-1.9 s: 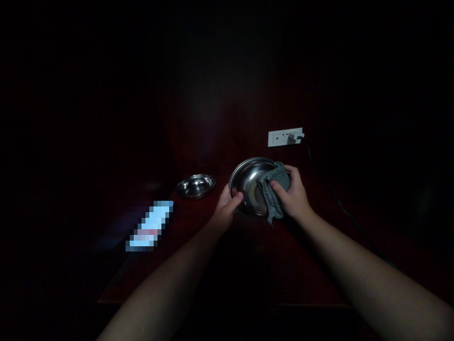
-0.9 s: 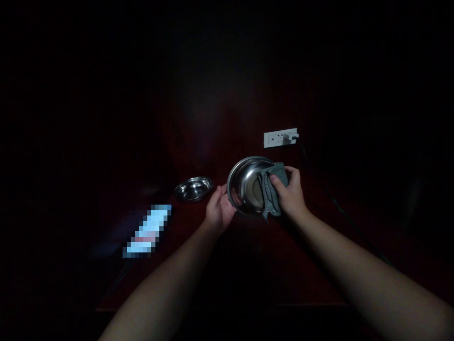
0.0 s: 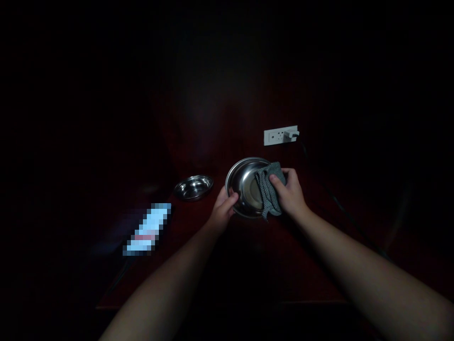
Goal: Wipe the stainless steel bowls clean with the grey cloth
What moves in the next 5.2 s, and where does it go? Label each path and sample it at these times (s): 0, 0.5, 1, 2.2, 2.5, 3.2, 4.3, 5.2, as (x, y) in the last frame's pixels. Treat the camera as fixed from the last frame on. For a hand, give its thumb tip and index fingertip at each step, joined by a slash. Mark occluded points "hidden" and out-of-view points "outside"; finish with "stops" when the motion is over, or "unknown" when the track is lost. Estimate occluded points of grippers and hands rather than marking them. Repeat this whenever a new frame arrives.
right hand: (270, 176)/(277, 173) (269, 178)/(273, 175) (266, 181)/(272, 175) (272, 174)/(278, 172) (271, 175)/(278, 172) (269, 177)/(276, 172) (276, 173)/(282, 171) (262, 184)/(273, 172)

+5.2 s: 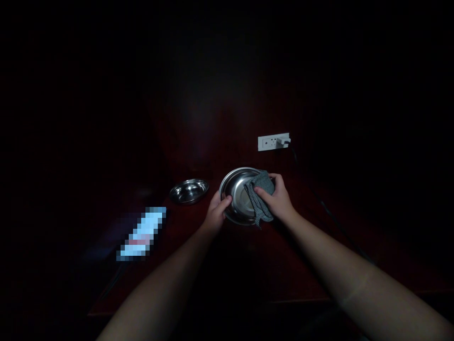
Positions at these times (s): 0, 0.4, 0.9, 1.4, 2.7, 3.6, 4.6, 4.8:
grey cloth: (260, 196) (259, 199) (263, 193) (262, 194) (266, 193) stops
left hand: (232, 196)/(232, 187) (231, 196)/(233, 190) (225, 194)/(229, 188) (238, 201)/(233, 188) (239, 202)/(232, 187) (238, 200)/(231, 189) (243, 205)/(233, 188) (244, 206)/(233, 187)
right hand: (255, 189)/(266, 177) (253, 190)/(263, 180) (259, 182)/(269, 179) (259, 183)/(265, 181) (256, 186)/(264, 179) (271, 176)/(266, 179) (269, 179)/(267, 178) (266, 181)/(266, 178)

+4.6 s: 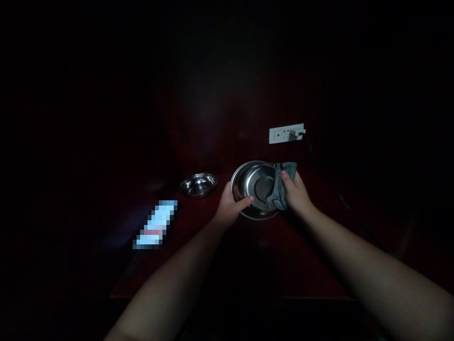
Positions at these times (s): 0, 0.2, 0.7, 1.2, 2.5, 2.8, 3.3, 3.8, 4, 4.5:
left hand: (254, 198)/(244, 181) (255, 199)/(244, 180) (254, 200)/(243, 179) (260, 211)/(250, 182) (255, 200)/(246, 181) (255, 200)/(247, 182) (254, 197)/(247, 181) stops
right hand: (283, 172)/(279, 171) (279, 173)/(279, 171) (276, 175)/(277, 173) (285, 170)/(285, 168) (278, 174)/(283, 172) (276, 174)/(283, 171) (286, 175)/(286, 172) (279, 176)/(285, 170) (278, 176)/(285, 170) (274, 177)/(283, 170)

